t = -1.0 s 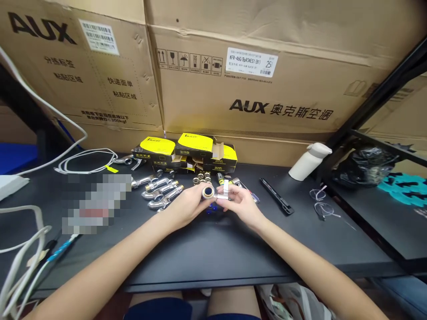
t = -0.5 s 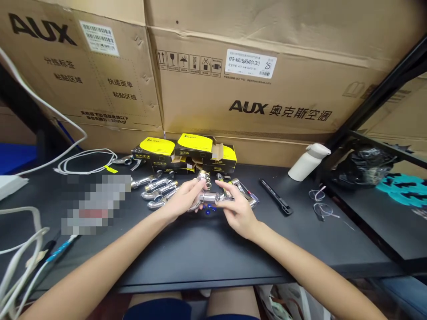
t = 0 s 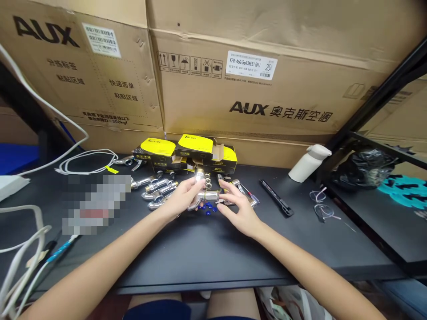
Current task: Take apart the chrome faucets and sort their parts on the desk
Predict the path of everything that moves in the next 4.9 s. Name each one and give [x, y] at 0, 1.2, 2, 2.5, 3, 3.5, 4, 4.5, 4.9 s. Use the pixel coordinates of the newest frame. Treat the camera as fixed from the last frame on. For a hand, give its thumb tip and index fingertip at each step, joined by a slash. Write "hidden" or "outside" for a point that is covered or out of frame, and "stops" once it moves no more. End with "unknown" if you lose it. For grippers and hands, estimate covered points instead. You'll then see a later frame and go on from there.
chrome faucet body: [199, 195] [177, 221] [180, 229] stops
chrome lever handle with cartridge: [220, 196] [250, 178] [247, 182] [243, 186] stops
left hand: [207, 180]/[206, 189] [190, 209]/[182, 212] [187, 212]/[182, 207] [190, 210]/[183, 205] [192, 208]/[185, 204] [195, 209]/[186, 204] [195, 198]/[188, 199] [197, 195]/[195, 193] [211, 219]/[215, 208]
right hand: [219, 206]/[213, 198] [248, 173]/[249, 176] [245, 180]/[251, 182] [245, 182]/[243, 182] [251, 194]/[248, 186] [255, 187]/[251, 185] [239, 189]/[238, 189] [246, 189]/[247, 192] [248, 197]/[251, 197]

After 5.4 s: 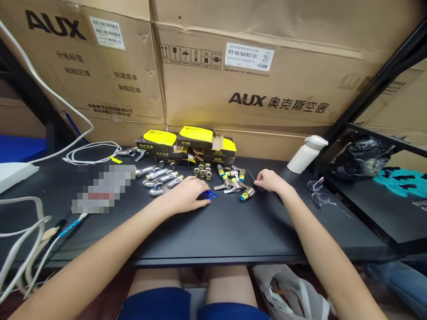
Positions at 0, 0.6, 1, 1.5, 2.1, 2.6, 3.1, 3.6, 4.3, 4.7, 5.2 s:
small red-handled screwdriver: [254, 179] [238, 179] [235, 179] [237, 178] [233, 176] [229, 178] [230, 185] [230, 185] [229, 184] [229, 186] [228, 194]
chrome lever handle: [223, 187] [223, 187] [222, 187] [222, 187] [223, 179] [217, 178] [206, 173] [206, 174] [206, 176] [212, 179] [213, 180]
yellow-banded valve cartridge: hidden hidden hidden hidden [227, 173] [208, 182] hidden hidden hidden hidden hidden
left hand: [212, 201]/[211, 195] [212, 199]/[213, 192] [216, 192]/[219, 191] [215, 191]/[216, 191] [212, 172]/[210, 174] [219, 190]/[219, 179] [212, 183]/[215, 175] [214, 181]/[214, 173] [207, 178]/[215, 172] [215, 190]/[220, 184] [218, 184]/[214, 197]
right hand: [256, 184]/[260, 186] [226, 181]/[233, 186] [230, 178]/[236, 189] [230, 179]/[229, 184] [224, 187]/[224, 177] [226, 178]/[226, 176] [228, 187]/[225, 191] [230, 187]/[228, 192] [228, 187]/[224, 188] [232, 187]/[226, 192] [234, 199]/[227, 197]

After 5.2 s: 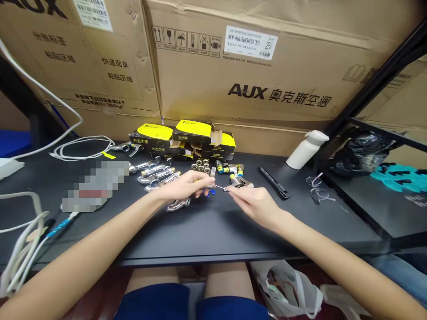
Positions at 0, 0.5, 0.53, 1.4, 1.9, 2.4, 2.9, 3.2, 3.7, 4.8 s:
small red-handled screwdriver: [228, 190] [228, 193] [228, 193] [228, 197] [229, 194] [229, 206] hidden hidden hidden [240, 203]
chrome lever handle: [211, 176] [212, 177] [212, 177] [212, 178] [209, 174] [202, 165] [196, 161] [194, 160] [193, 159] [206, 164]
left hand: [217, 180]/[213, 194] [217, 183]/[214, 195] [217, 184]/[215, 195] [215, 186]/[217, 191] [212, 181]/[213, 187] [207, 165]/[211, 170] [203, 158]/[206, 165] [202, 157]/[204, 164] [198, 154]/[201, 161] [211, 170]/[209, 164]
right hand: [233, 196]/[226, 194] [233, 198]/[228, 197] [233, 197]/[228, 198] [229, 194]/[228, 206] [233, 196]/[231, 199] [231, 207]/[230, 209] [218, 203]/[217, 206] [220, 201]/[219, 206] [221, 194]/[218, 197] [220, 179]/[216, 180]

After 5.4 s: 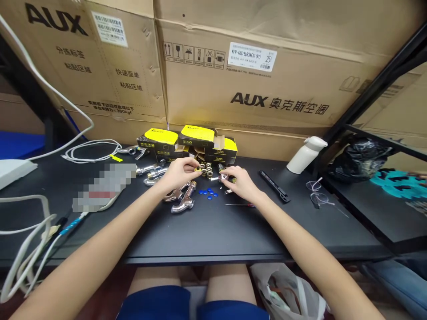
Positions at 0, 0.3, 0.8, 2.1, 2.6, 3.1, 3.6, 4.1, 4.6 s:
small red-handled screwdriver: [242, 204] [242, 204] [242, 204] [246, 204] [247, 189] [236, 177] stops
left hand: [205, 173]/[201, 169] [201, 176]/[199, 173] [200, 177]/[199, 176] [213, 184]/[218, 176] stops
right hand: [224, 179]/[220, 176] [222, 179]/[220, 180] [224, 167]/[224, 167] [254, 203]/[254, 198] [249, 192]/[247, 194] [242, 179]/[235, 179] [240, 179]/[235, 180] [239, 180]/[235, 181] [238, 181]/[235, 184]

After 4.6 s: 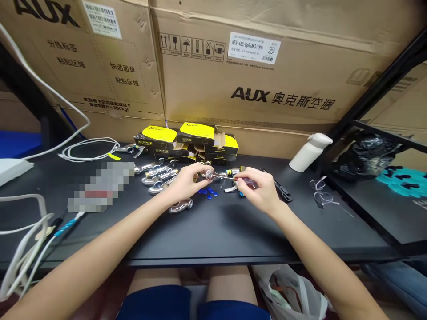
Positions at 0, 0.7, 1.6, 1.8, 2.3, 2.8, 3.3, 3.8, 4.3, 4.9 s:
small red-handled screwdriver: [235, 179] [232, 185] [227, 189] [226, 188] [226, 189] [226, 189] [227, 188] [226, 204] [229, 204] [231, 203]
chrome lever handle: [211, 174] [207, 177] [202, 182] [200, 183] [204, 184] [204, 186] [204, 185] [197, 174] [195, 172] [195, 163]
left hand: [212, 180]/[216, 173] [214, 186]/[216, 174] [212, 174]/[206, 179] [210, 173]/[204, 179] [214, 174]/[208, 177] [215, 176]/[211, 179] [214, 174]/[210, 177] [202, 162]/[197, 168] [202, 160]/[193, 168] [198, 156]/[196, 160]
right hand: [238, 181]/[235, 184] [233, 187]/[225, 190] [224, 188]/[220, 199] [226, 189]/[223, 191] [224, 190]/[223, 195] [225, 189]/[223, 196] [225, 191]/[227, 193] [225, 204]/[226, 209] [210, 205]/[210, 209] [229, 179]/[225, 179]

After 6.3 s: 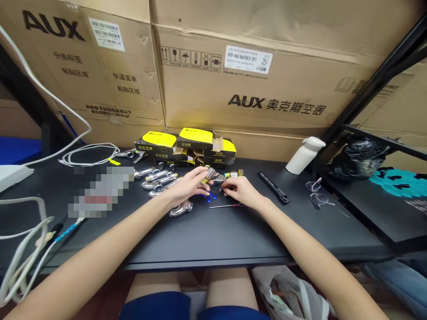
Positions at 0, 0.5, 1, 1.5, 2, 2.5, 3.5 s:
chrome lever handle: [213, 174] [216, 178] [229, 174] [230, 169] [229, 168] [227, 170] [218, 172]
yellow-banded valve cartridge: [205, 180] [206, 184] [203, 171] [200, 181] stops
left hand: [211, 174]/[212, 173] [213, 175]/[214, 174] [210, 176]/[210, 166] [205, 182]/[203, 182] [184, 168]/[183, 167] [188, 174]/[186, 174] [191, 179]/[194, 174]
right hand: [227, 191]/[221, 192] [228, 182]/[227, 177] [231, 173]/[233, 172] [232, 172]/[233, 164] [230, 172]/[231, 169] [230, 173]/[230, 168] [232, 172]/[221, 167]

